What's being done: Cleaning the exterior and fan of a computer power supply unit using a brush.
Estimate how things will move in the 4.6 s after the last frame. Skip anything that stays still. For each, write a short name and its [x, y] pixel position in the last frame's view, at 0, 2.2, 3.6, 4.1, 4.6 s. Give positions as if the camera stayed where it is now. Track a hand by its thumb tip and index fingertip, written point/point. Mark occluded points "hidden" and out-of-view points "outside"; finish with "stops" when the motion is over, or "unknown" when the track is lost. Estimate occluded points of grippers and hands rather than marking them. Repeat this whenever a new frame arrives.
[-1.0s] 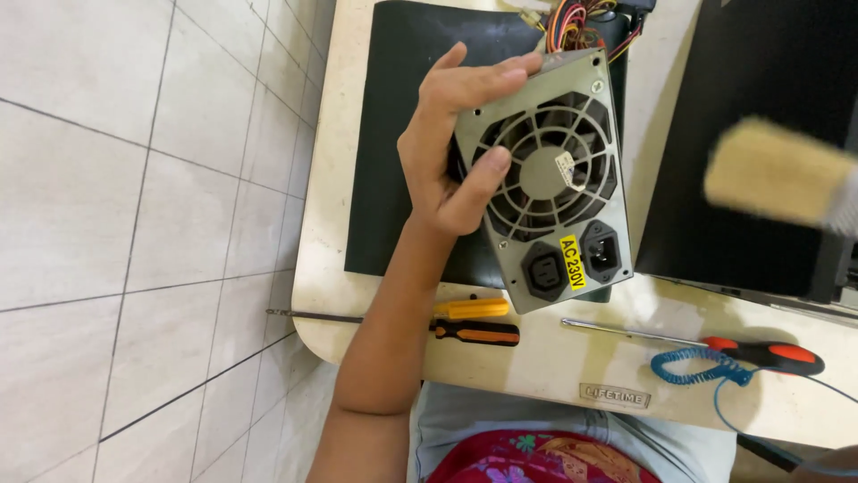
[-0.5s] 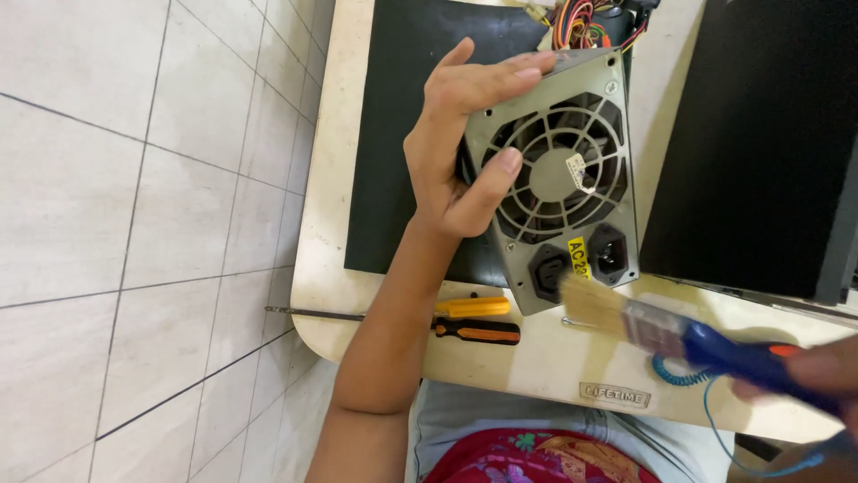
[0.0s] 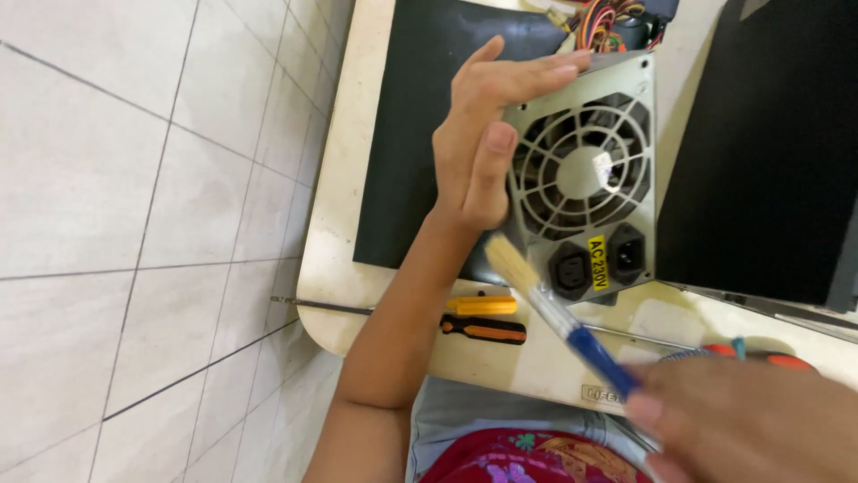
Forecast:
blue-handled paintbrush: [572, 333] [708, 299] [838, 314] [746, 276] [761, 356]
left hand: [500, 129]/[567, 83] [492, 143]/[554, 57] [503, 139]/[558, 58] [512, 153]/[572, 79] [501, 145]/[555, 76]
right hand: [665, 428]/[647, 371] outside/[807, 306] [849, 338]/[821, 298] [777, 284]/[760, 264] [780, 376]/[783, 337]

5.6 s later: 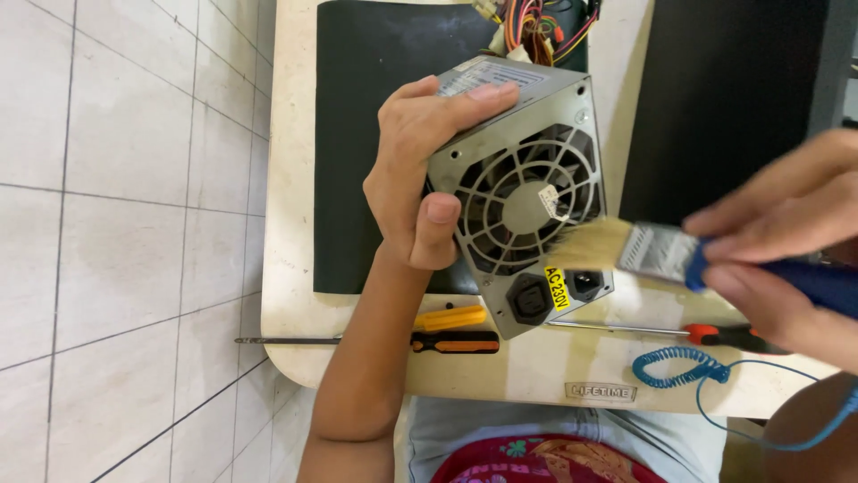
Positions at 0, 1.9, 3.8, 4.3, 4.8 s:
blue-handled paintbrush: [690, 260] [813, 284] [710, 288] [688, 290] [822, 208]
left hand: [440, 201]/[488, 111] [458, 173]/[491, 108] [456, 166]/[489, 100] [434, 176]/[489, 104] [437, 186]/[499, 110]
right hand: [713, 279]/[718, 252] [803, 295]/[810, 252] [703, 336]/[706, 319] [698, 321]/[719, 295] [777, 227]/[770, 215]

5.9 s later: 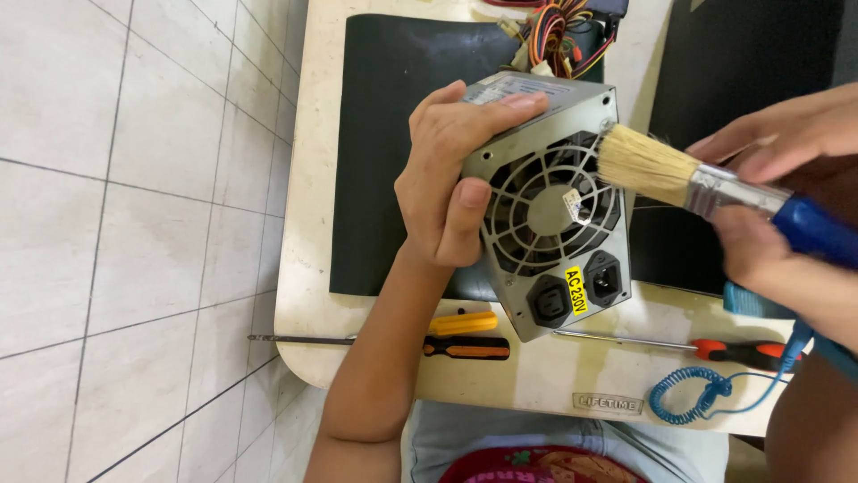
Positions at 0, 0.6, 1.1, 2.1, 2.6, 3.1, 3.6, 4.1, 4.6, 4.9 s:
grey computer power supply unit: [547, 204] [553, 205] [549, 204] [560, 213] [550, 213] [551, 218] [549, 204] [540, 191] [544, 189] [549, 186]
blue-handled paintbrush: [780, 212] [788, 184] [799, 132] [745, 167] [722, 180] [723, 189] [816, 188] [769, 158] [719, 154] [740, 162]
left hand: [473, 183]/[524, 116] [486, 193]/[536, 131] [485, 190]/[533, 125] [489, 192]/[539, 132] [475, 175]/[526, 116] [479, 173]/[532, 115] [472, 166]/[528, 118] [471, 160]/[527, 117] [474, 163]/[531, 120] [478, 160]/[532, 115]
right hand: [738, 184]/[697, 164] [692, 184]/[720, 169] [711, 133]/[732, 186] [653, 163]/[674, 150] [641, 165]/[659, 160] [642, 181]/[659, 172] [685, 179]/[709, 163] [681, 127]/[692, 140] [648, 132]/[661, 139] [663, 152]/[669, 155]

